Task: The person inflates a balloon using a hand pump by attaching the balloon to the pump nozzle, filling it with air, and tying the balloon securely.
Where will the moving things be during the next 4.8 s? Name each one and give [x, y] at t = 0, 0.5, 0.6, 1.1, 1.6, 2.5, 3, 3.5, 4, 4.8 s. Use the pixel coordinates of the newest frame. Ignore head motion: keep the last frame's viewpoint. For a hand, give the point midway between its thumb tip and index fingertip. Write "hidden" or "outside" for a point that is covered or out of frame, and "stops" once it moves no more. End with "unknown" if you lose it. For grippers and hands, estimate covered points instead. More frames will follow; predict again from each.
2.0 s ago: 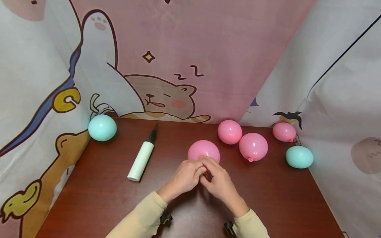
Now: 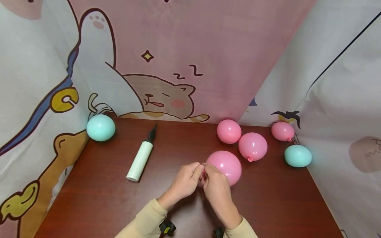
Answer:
pink balloon: [224, 168] [206, 163] [199, 166] [206, 162] [202, 167] [198, 190] [196, 195] [195, 208] [195, 211] [195, 206]
left hand: [206, 173] [200, 169] [198, 168] [203, 174] [201, 177] [211, 171] [213, 176] [210, 188] [208, 186] [210, 184]
right hand: [209, 173] [206, 177] [208, 179] [217, 169] [208, 174] [216, 177] [215, 183] [212, 187] [212, 190] [212, 184]

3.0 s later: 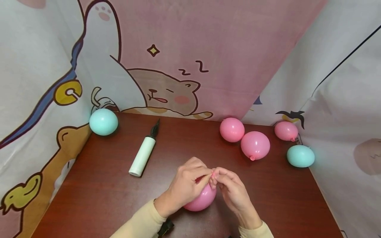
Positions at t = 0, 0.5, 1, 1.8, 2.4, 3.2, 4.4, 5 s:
pink balloon: [199, 193] [198, 206] [199, 208] [199, 204] [202, 202] [201, 205] [204, 207] [200, 210]
left hand: [218, 174] [214, 186] [212, 184] [214, 182] [211, 184] [213, 182] [218, 176] [216, 181]

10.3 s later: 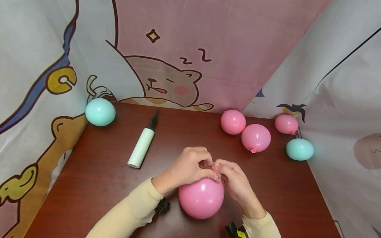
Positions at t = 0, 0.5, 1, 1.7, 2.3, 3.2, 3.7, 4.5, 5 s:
pink balloon: [201, 196] [203, 200] [201, 191] [204, 167] [203, 162] [202, 156] [208, 156] [203, 156] [209, 154]
left hand: [220, 175] [217, 177] [212, 171] [209, 166] [207, 172] [203, 173] [209, 175] [202, 181] [200, 185]
right hand: [221, 172] [220, 175] [217, 171] [216, 167] [210, 171] [212, 169] [211, 171] [213, 171] [219, 167]

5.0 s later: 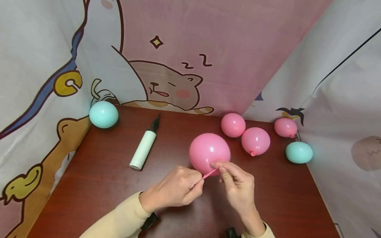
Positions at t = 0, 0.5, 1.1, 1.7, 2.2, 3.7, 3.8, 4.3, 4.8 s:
pink balloon: [210, 154] [207, 161] [204, 160] [201, 170] [206, 172] hidden [215, 148] [208, 147] [213, 151]
left hand: [201, 183] [209, 167] [208, 158] [208, 158] [211, 160] unknown
right hand: [219, 167] [213, 167] [209, 166] [211, 165] [217, 166] [228, 164] [228, 163] [224, 160] [214, 157]

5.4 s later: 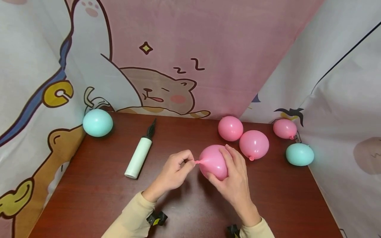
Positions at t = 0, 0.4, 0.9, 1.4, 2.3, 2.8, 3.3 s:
pink balloon: [215, 163] [217, 168] [215, 174] [228, 173] [277, 166] [275, 166] [274, 163]
left hand: [197, 165] [196, 168] [202, 176] [182, 162] [150, 147] [146, 147] [147, 148]
right hand: [218, 161] [218, 167] [215, 174] [231, 171] [287, 162] [287, 160] [286, 157]

